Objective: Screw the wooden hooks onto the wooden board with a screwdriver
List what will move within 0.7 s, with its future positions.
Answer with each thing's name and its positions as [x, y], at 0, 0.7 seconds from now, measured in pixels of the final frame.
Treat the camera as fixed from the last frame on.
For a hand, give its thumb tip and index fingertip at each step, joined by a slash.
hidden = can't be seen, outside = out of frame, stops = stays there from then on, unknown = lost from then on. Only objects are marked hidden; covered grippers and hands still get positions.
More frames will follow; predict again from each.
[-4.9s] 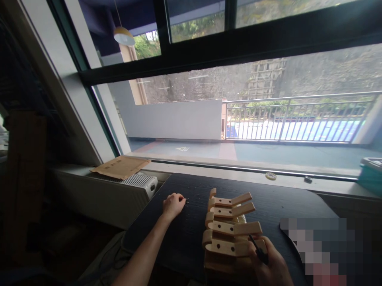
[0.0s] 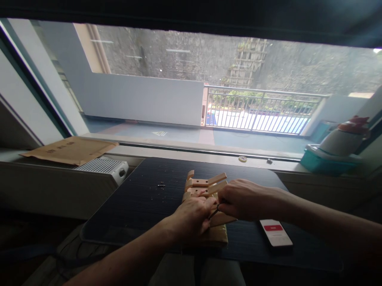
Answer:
right hand: [223, 208]/[229, 212] [220, 208]/[216, 220]

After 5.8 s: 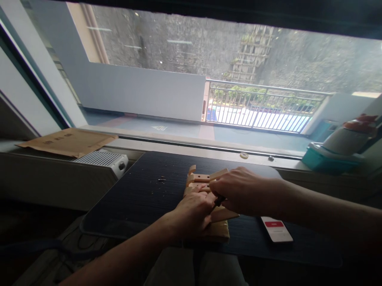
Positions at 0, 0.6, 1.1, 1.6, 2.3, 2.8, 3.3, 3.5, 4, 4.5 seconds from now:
black-handled screwdriver: [218, 202] [217, 203] [212, 204] [210, 202] [211, 205] stops
left hand: [213, 212]/[217, 208] [204, 209]/[215, 198] [195, 226]/[206, 221] [199, 224]/[204, 221] [183, 223]/[184, 200] [187, 219]/[185, 204] stops
right hand: [224, 201]/[219, 204] [219, 202]/[215, 206] [218, 203]/[216, 208] [217, 201]/[224, 208] [219, 206]/[224, 211] [221, 203]/[223, 203] [218, 199]/[214, 205] [217, 199]/[214, 201] [221, 199]/[216, 207] [222, 199]/[212, 205]

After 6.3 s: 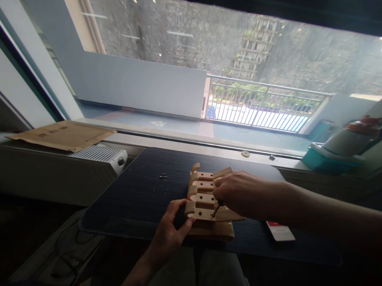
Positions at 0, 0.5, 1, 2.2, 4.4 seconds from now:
black-handled screwdriver: [220, 204] [224, 203] [219, 204] [231, 187] [227, 205]
right hand: [227, 200]/[225, 209] [229, 203]/[225, 203] [225, 199]/[222, 207] [238, 189]/[235, 192] [235, 205]/[232, 212]

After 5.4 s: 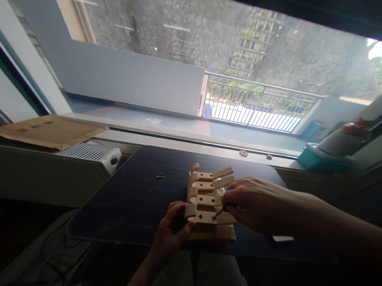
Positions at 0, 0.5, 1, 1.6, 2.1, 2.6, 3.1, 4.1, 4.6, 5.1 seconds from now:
left hand: [191, 221]/[188, 208] [192, 221]/[187, 207] [191, 221]/[188, 207] [191, 221]/[188, 207] [190, 221]/[188, 207] [191, 221]/[188, 208] [203, 224]/[211, 219] [208, 221]/[212, 223] stops
right hand: [229, 210]/[238, 219] [228, 202]/[231, 204] unknown

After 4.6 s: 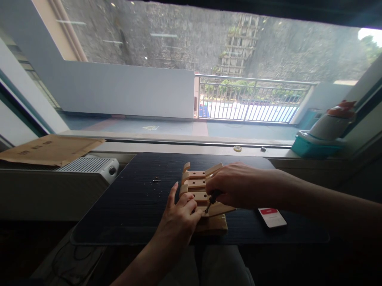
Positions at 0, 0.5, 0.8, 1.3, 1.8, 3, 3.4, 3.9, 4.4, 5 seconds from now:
right hand: [222, 196]/[219, 202] [215, 196]/[220, 201] [219, 197]/[218, 203] [216, 199]/[216, 200] [215, 195]/[221, 200] [222, 192]/[219, 197] [217, 189]/[219, 195] [220, 189]/[222, 196] [223, 189]/[220, 195] [217, 190]/[221, 194]

